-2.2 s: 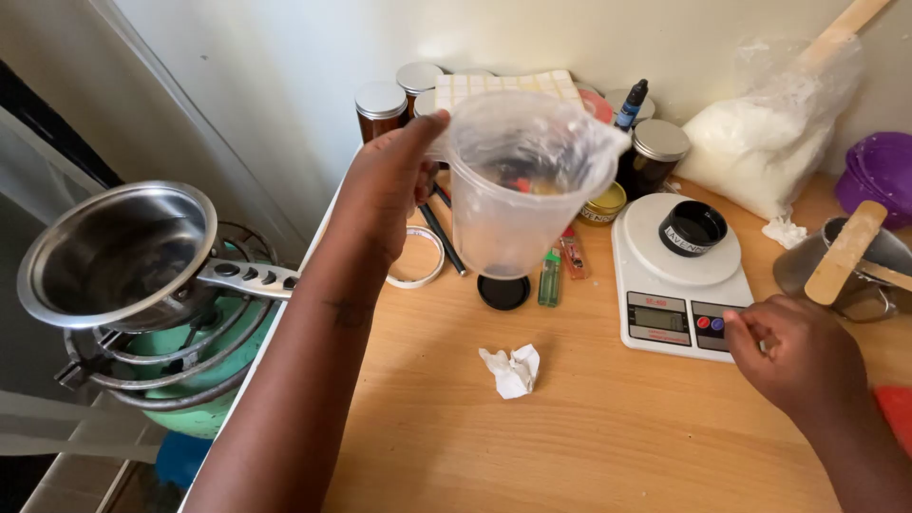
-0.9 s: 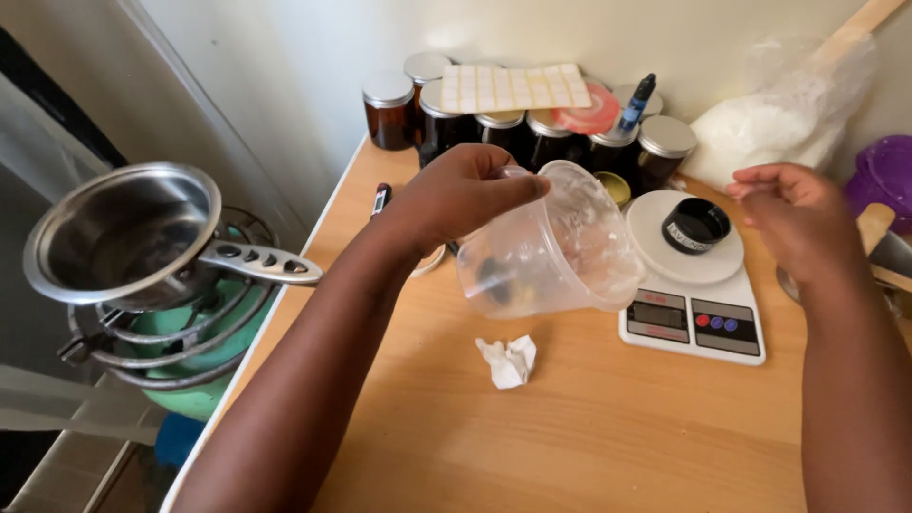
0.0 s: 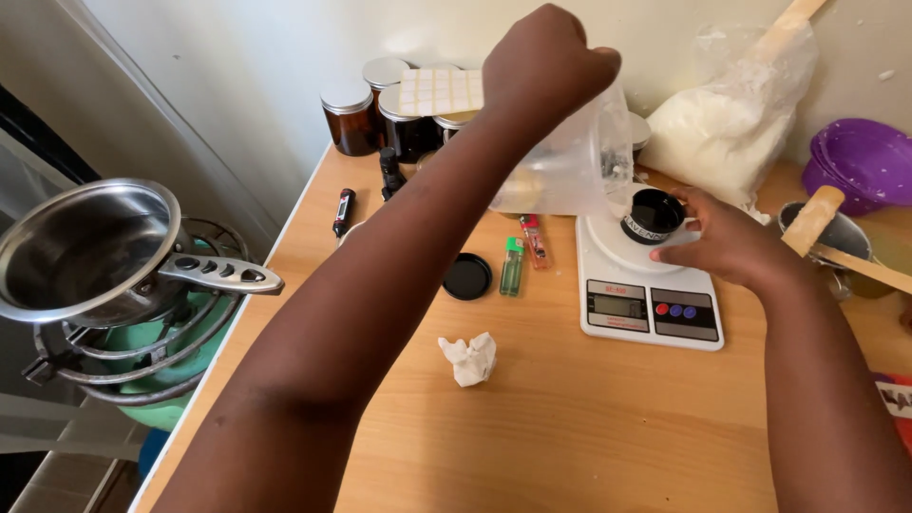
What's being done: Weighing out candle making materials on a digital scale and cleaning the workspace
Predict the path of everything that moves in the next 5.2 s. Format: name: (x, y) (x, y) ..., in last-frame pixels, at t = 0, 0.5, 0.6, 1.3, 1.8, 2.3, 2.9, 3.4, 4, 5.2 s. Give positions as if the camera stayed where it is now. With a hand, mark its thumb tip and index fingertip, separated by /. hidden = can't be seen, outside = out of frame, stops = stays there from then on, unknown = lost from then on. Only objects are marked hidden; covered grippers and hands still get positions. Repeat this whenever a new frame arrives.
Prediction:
clear plastic measuring jug: (570, 160) (617, 145) (625, 143) (649, 148) (654, 121) (672, 98) (690, 92) (708, 89) (713, 95) (716, 109)
left hand: (586, 67)/(560, 57) (663, 48)/(660, 34) (680, 43)/(673, 38) (716, 52)/(727, 44) (761, 54)/(770, 54) (783, 74)/(791, 73) (794, 96)/(824, 86) (807, 113)/(814, 111) (867, 115)/(861, 96) (646, 211)/(646, 170)
right hand: (652, 253)/(670, 194) (650, 254)/(650, 191) (650, 252)/(646, 190) (653, 251)/(642, 190) (650, 245)/(654, 209) (663, 245)/(682, 192) (755, 163)/(782, 145) (757, 168)/(783, 161) (757, 161)/(776, 148) (752, 159)/(761, 146)

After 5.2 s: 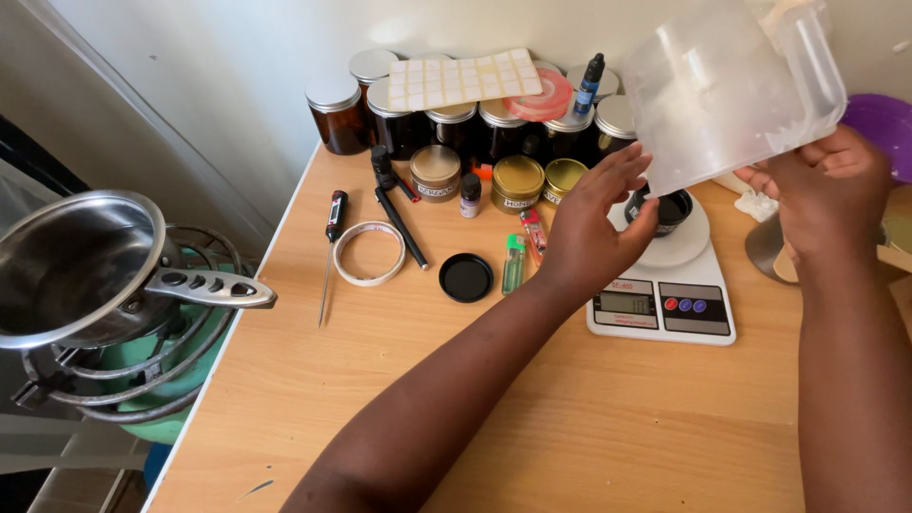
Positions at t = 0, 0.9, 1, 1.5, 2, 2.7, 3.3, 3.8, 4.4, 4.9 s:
clear plastic measuring jug: (724, 93) (707, 104) (712, 105) (711, 104) (714, 103) (713, 105) (711, 103) stops
left hand: (652, 204)/(651, 161) (646, 209)/(644, 211) (646, 208)/(638, 214) (644, 206)/(643, 205) (644, 201)/(646, 193) (641, 200)/(640, 197) (637, 200)/(639, 196) stops
right hand: (761, 144)/(771, 130) (761, 160)/(761, 135) (751, 156)/(759, 138) (757, 162)/(759, 146) (751, 162)/(754, 144) (746, 173)/(747, 155) (749, 165)/(749, 149) (749, 163)/(750, 142) stops

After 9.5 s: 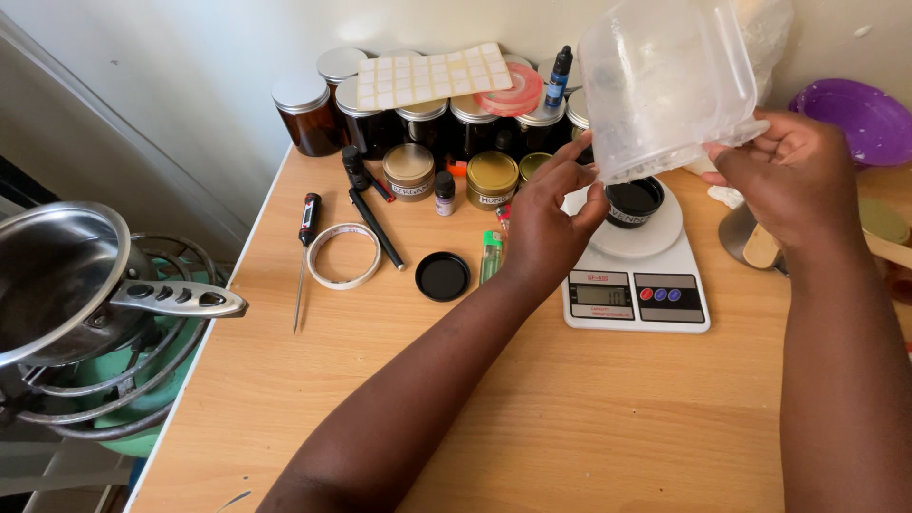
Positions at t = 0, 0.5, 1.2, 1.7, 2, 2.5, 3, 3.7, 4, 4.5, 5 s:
right hand: (709, 147)/(711, 126) (707, 147)/(710, 127) (708, 148)/(708, 126) (707, 148)/(709, 126) (707, 149)/(708, 130) (705, 150)/(710, 131) (706, 149)/(709, 129) (707, 148)/(709, 131) (708, 149)/(708, 131) (708, 148)/(713, 125) (708, 147)/(725, 98)

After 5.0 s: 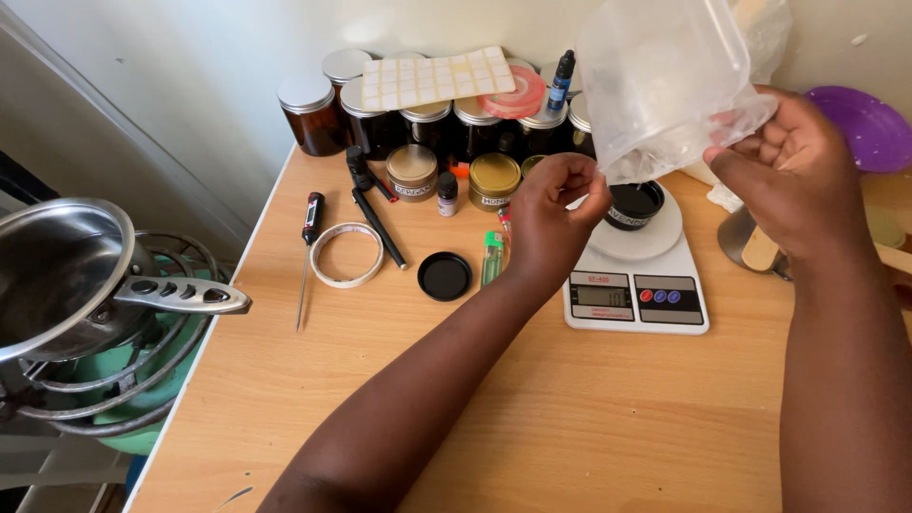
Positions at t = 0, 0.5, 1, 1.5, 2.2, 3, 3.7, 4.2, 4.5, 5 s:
clear plastic measuring jug: (667, 86) (647, 88) (638, 89) stops
left hand: (600, 181)/(600, 179) (589, 183)/(584, 181) (589, 186)/(582, 184) stops
right hand: (708, 151)/(725, 103) (698, 155)/(730, 75) (698, 153)/(722, 83) (698, 156)/(721, 86) (693, 160)/(717, 91) (692, 162)/(712, 93) stops

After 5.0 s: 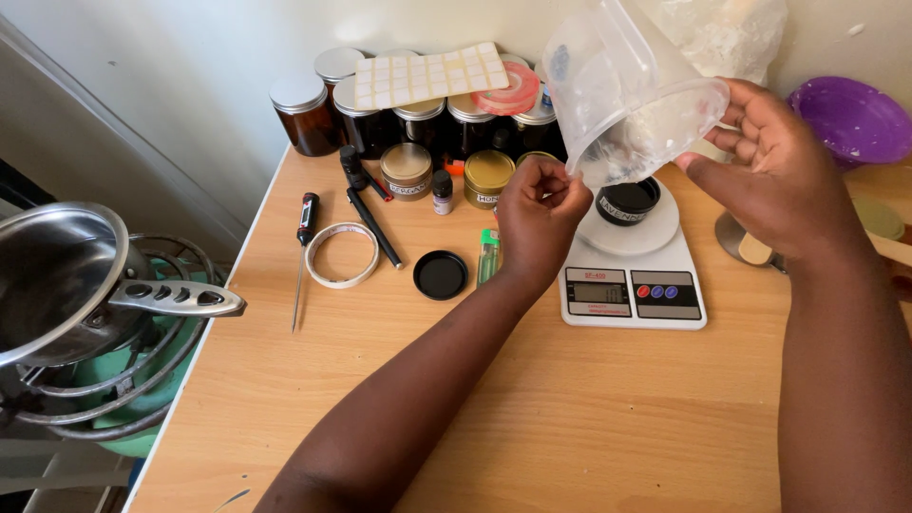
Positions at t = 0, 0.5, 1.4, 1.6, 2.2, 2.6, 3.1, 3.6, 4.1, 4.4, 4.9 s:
clear plastic measuring jug: (627, 87) (627, 87) (624, 87) (623, 88) (626, 87) (626, 87) (626, 87) (624, 87) (626, 90) (586, 90) (567, 78)
left hand: (578, 181)/(569, 182) (577, 180)/(568, 183) (575, 180)/(566, 184) (574, 180)/(566, 182) (575, 180)/(566, 183) (576, 180)/(566, 182) (575, 179)/(565, 181) (573, 179)/(564, 180) (578, 181)/(571, 182) (579, 176)/(568, 179) (548, 130)/(524, 142)
right hand: (682, 159)/(699, 87) (682, 159)/(700, 85) (679, 162)/(696, 86) (678, 162)/(695, 86) (679, 162)/(695, 87) (677, 162)/(695, 86) (677, 161)/(693, 87) (676, 163)/(693, 87) (682, 162)/(735, 64) (688, 160)/(733, 63) (726, 133)/(779, 36)

